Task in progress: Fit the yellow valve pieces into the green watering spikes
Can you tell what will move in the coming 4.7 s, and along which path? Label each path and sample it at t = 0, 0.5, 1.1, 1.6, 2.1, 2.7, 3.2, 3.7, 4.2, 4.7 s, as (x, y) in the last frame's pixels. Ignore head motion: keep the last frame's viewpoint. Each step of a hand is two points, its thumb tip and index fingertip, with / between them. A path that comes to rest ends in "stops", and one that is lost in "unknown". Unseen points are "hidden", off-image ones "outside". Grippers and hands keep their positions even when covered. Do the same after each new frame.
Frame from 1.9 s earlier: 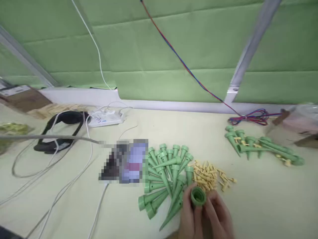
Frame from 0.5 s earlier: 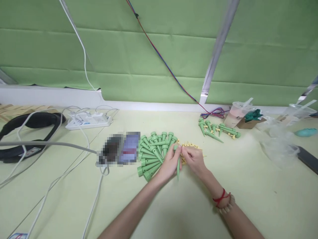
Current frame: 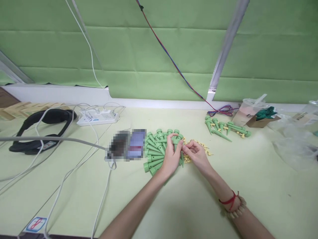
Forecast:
green watering spike: (179, 149) (182, 152) (186, 157) (186, 155) (191, 154) (179, 147) (182, 149) (183, 148) (181, 147) (180, 153)
yellow valve piece: (183, 144) (183, 145) (189, 147) (188, 146) (191, 144) (183, 141) (186, 143) (188, 142) (186, 145) (186, 147)
right hand: (183, 146)/(187, 150) (183, 147)/(185, 152) (191, 146)/(197, 158) (189, 145)/(194, 155) (192, 142)/(197, 152) (184, 143)/(182, 144) (186, 145)/(185, 152) (191, 140)/(190, 151) (187, 145)/(186, 158) (183, 149)/(192, 158)

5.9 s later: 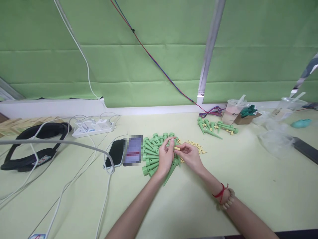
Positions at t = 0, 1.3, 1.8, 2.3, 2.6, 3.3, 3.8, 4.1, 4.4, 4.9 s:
green watering spike: (171, 147) (175, 152) (173, 153) (175, 152) (174, 151) (176, 148) (173, 154) (171, 151) stops
yellow valve piece: (177, 148) (179, 154) (178, 154) (179, 152) (179, 151) (179, 149) (178, 149) (176, 148) (176, 148) (174, 149)
left hand: (174, 139)/(177, 139) (183, 144)/(186, 142) (183, 146)/(185, 144) (181, 141)/(184, 141) (182, 145)/(184, 142) (177, 138)/(181, 139) (180, 151)/(179, 147) (173, 145)/(174, 143) (172, 145)/(173, 143) (171, 141)/(172, 140)
right hand: (175, 150)/(177, 150) (180, 155)/(180, 160) (177, 157)/(176, 160) (177, 150)/(175, 161) (177, 154)/(173, 160) (179, 147)/(176, 156) (173, 163)/(174, 162) (174, 149)/(174, 152) (173, 152)/(176, 150) (173, 152)/(173, 147)

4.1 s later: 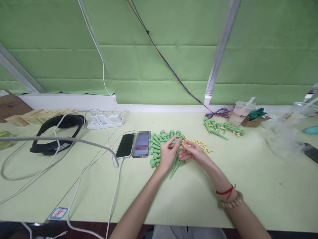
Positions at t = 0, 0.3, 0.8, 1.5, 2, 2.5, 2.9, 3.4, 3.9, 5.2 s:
yellow valve piece: (183, 143) (183, 144) (181, 144) (181, 147) (182, 149) (179, 152) (180, 147) (179, 154) (180, 146) (181, 145)
right hand: (181, 143)/(180, 147) (180, 146)/(183, 146) (180, 147)/(179, 142) (180, 147)/(183, 148) (181, 145)/(180, 154) (180, 150)/(178, 154) (178, 145)/(174, 154) (178, 151)/(180, 153) (178, 148)/(181, 149) (179, 147)/(178, 146)

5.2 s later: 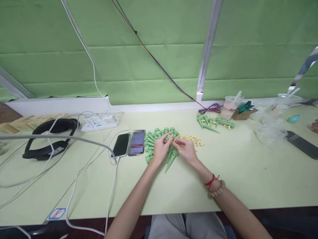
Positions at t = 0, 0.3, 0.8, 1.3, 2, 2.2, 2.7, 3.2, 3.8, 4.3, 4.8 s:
right hand: (172, 142)/(171, 142) (176, 143)/(170, 141) (170, 143)/(171, 142) (172, 143)/(172, 143) (173, 143)/(171, 143) (172, 143)/(171, 141) (171, 141)/(172, 139) (173, 146)/(173, 148) (171, 144)/(173, 146) (173, 146)/(174, 149) (172, 144)/(176, 147)

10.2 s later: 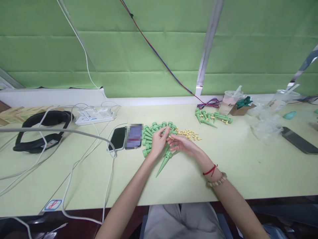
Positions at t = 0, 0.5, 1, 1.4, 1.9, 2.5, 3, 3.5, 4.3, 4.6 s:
left hand: (170, 128)/(172, 130) (171, 129)/(172, 130) (172, 129)/(174, 131) (173, 134)/(174, 134) (170, 129)/(172, 129) (173, 132)/(173, 132) (169, 128)/(171, 130) stops
right hand: (170, 134)/(168, 140) (170, 139)/(169, 140) (171, 139)/(168, 142) (168, 145)/(169, 145) (168, 139)/(171, 142) (167, 143)/(166, 146) (169, 135)/(166, 140) stops

